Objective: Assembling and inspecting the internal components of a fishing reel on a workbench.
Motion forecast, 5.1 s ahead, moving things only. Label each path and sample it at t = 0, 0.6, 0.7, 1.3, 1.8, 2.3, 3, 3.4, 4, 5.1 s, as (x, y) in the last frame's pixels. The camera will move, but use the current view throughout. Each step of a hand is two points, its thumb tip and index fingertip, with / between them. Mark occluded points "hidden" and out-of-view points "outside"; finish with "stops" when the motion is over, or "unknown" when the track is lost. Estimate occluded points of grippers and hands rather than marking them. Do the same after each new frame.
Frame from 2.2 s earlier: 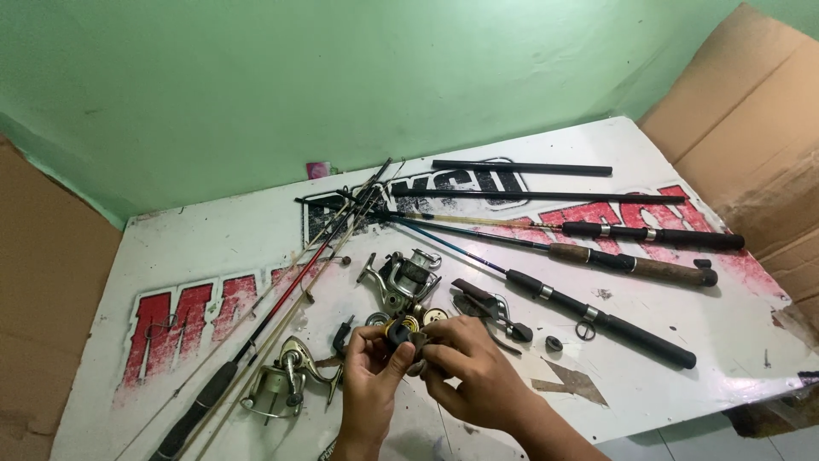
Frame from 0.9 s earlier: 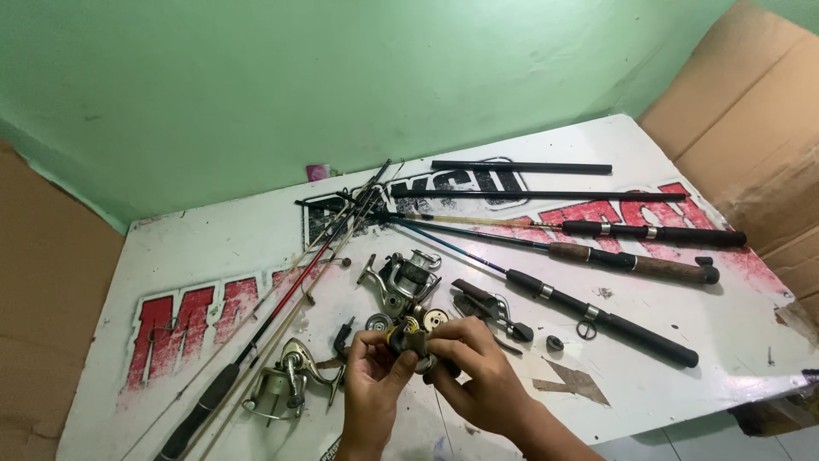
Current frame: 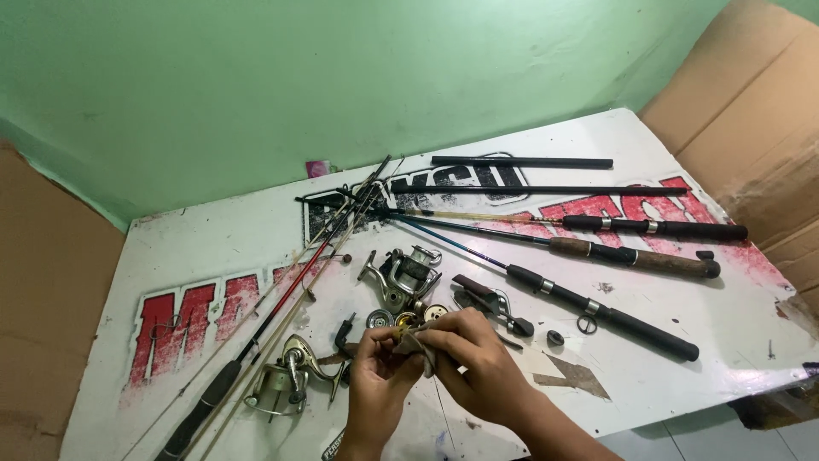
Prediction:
gray-brown cleaning rag: (417, 348) (420, 346) (419, 344) (429, 341) (428, 343) (424, 346) (424, 346) (431, 345) (426, 342) (433, 338)

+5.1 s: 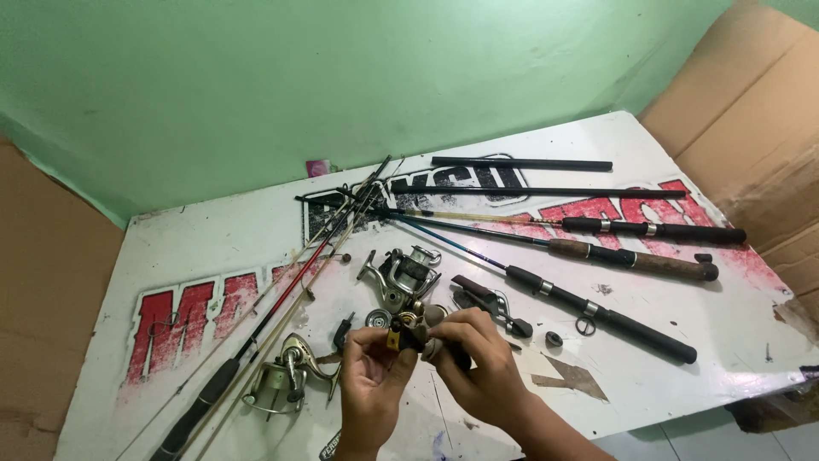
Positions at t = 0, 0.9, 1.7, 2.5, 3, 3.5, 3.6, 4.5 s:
black and gold reel rotor: (403, 337) (405, 341) (408, 347) (406, 345) (404, 342) (403, 343) (404, 345) (406, 364)
gray-brown cleaning rag: (434, 337) (425, 341) (427, 348) (428, 345) (426, 342) (427, 356) (431, 359) (443, 349)
left hand: (409, 354)/(391, 337) (424, 361)/(401, 332) (424, 362)/(404, 339) (420, 364)/(404, 335) (421, 365)/(404, 332) (412, 364)/(404, 332) (415, 364)/(405, 333) (394, 376)/(394, 332)
right hand: (435, 345)/(434, 334) (437, 351)/(430, 337) (435, 353)/(430, 340) (432, 354)/(431, 339) (430, 356)/(428, 340) (431, 362)/(426, 349) (433, 368)/(429, 348) (446, 354)/(446, 344)

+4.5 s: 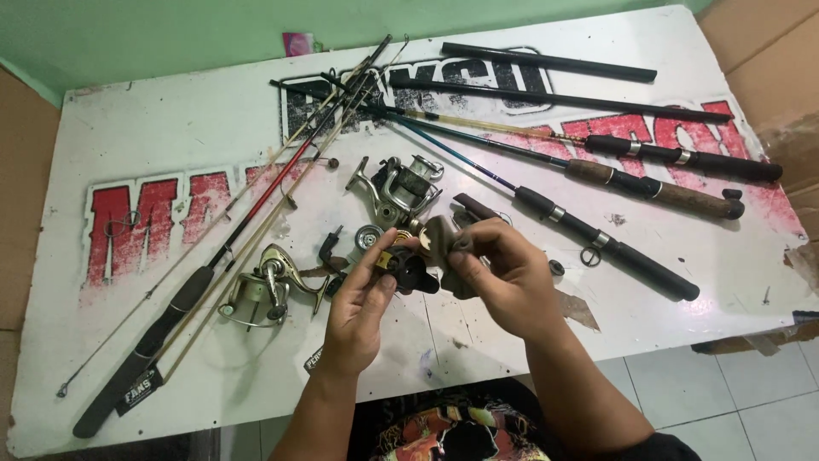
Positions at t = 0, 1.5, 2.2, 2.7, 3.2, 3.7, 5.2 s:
black and gold reel rotor: (404, 268) (399, 274) (399, 265) (403, 261) (405, 265) (403, 261) (401, 251)
gray-brown cleaning rag: (449, 255) (422, 270) (426, 265) (424, 255) (424, 253) (427, 260) (434, 271)
left hand: (390, 280)/(392, 232) (417, 287)/(403, 248) (410, 277)/(401, 244) (413, 275)/(404, 241) (414, 275)/(406, 242) (414, 276)/(401, 239) (407, 275)/(387, 237)
right hand: (451, 261)/(453, 250) (430, 275)/(422, 265) (437, 269)/(429, 257) (440, 267)/(426, 254) (438, 272)/(423, 258) (443, 264)/(433, 252) (427, 280)/(434, 270)

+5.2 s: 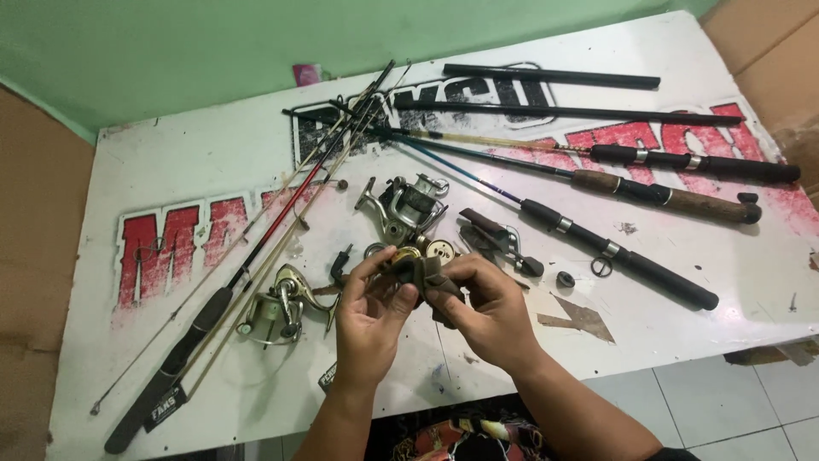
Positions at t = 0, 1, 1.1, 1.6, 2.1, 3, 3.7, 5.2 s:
black and gold reel rotor: (406, 266) (391, 267) (391, 271) (413, 279) (420, 288) (417, 299) (412, 295) (395, 276)
gray-brown cleaning rag: (439, 286) (467, 271) (466, 272) (446, 286) (450, 289) (461, 293) (457, 289) (455, 284)
left hand: (412, 290)/(392, 252) (367, 276)/(353, 249) (365, 277)/(368, 260) (407, 305)/(400, 276) (414, 322)/(395, 286) (420, 331)/(398, 271) (416, 326)/(390, 269) (388, 301)/(364, 256)
right hand: (432, 295)/(439, 285) (460, 279)/(476, 251) (465, 276)/(476, 259) (438, 287)/(445, 276) (451, 289)/(448, 277) (446, 295)/(445, 282) (446, 295)/(447, 283) (456, 293)/(453, 285)

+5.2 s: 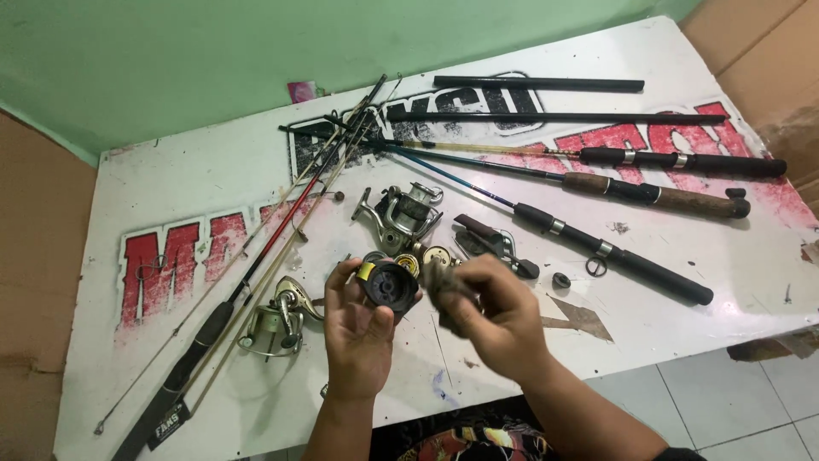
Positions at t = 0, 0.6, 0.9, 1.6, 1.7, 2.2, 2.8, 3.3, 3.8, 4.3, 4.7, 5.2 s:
black and gold reel rotor: (389, 284) (394, 288) (401, 289) (386, 291) (365, 292) (385, 307) (404, 308) (396, 298) (385, 292) (412, 298) (451, 283) (423, 308)
gray-brown cleaning rag: (447, 289) (439, 302) (437, 290) (438, 294) (461, 284) (444, 322) (431, 335) (432, 345) stops
slim metal tool: (512, 282) (512, 282) (512, 282) (512, 282) (512, 282) (512, 282) (512, 282) (482, 269) (498, 268) (440, 276) (427, 285) (416, 292)
left hand: (383, 309)/(358, 265) (397, 310)/(368, 265) (402, 306)/(388, 269) (378, 307)/(361, 281) (364, 309)/(343, 285) (378, 318)/(362, 315) (392, 321)/(385, 326) (390, 317)/(373, 291) (375, 310)/(367, 279) (406, 322)/(390, 286) (421, 331)/(415, 308) (431, 371)/(434, 351)
right hand: (449, 298)/(446, 291) (436, 308)/(437, 295) (436, 296)/(441, 280) (439, 295)/(436, 283) (452, 286)/(454, 269) (451, 311)/(452, 288) (434, 338)/(427, 330) (484, 300)/(482, 286) (500, 289)/(487, 267) (428, 329)/(434, 283) (455, 302)/(459, 271) (437, 326)/(431, 296)

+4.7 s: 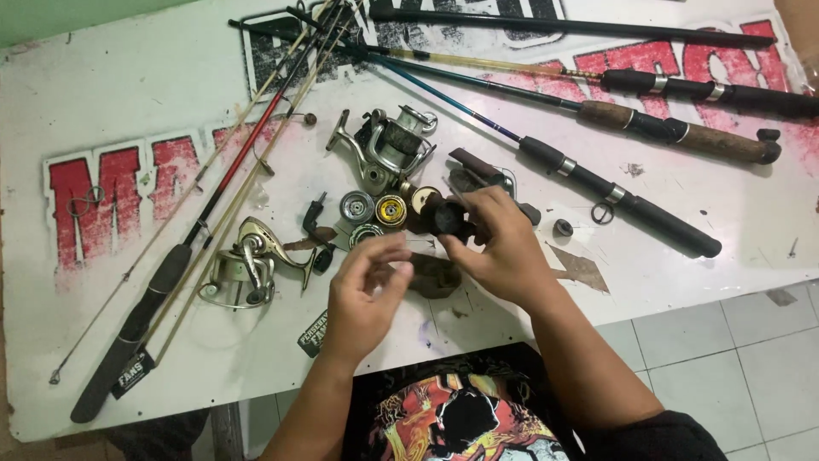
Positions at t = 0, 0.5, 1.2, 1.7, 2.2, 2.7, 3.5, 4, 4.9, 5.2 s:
black and gold reel rotor: (445, 218) (411, 241) stops
slim metal tool: (420, 229) (405, 230) (408, 227) (434, 140) (417, 105) (519, 72) (502, 220) (533, 206) (582, 177) (576, 182)
silver spinning reel body: (385, 154) (385, 154) (385, 154) (385, 154) (374, 162) (404, 114) (372, 261) (360, 266) (364, 255) (360, 243)
silver spool with dark line: (407, 132) (407, 132) (407, 132) (407, 132) (396, 142) (456, 92) (423, 243) (460, 224) (521, 205) (510, 198)
left hand: (408, 268)/(402, 242) (416, 304)/(421, 283) (387, 259)/(371, 232) (370, 248)/(343, 221) (365, 245)/(344, 223) (346, 238)/(322, 217) (376, 273)/(357, 204) (372, 288)/(345, 233) (353, 286)/(343, 229) (364, 262)/(339, 227)
right hand: (447, 235)/(453, 200) (425, 257)/(419, 224) (426, 252)/(420, 228) (420, 164)/(435, 123) (391, 127)/(410, 125) (478, 72)/(470, 98) (445, 236)/(437, 184) (488, 210)/(465, 172) (530, 189)/(514, 211) (505, 207)/(508, 168)

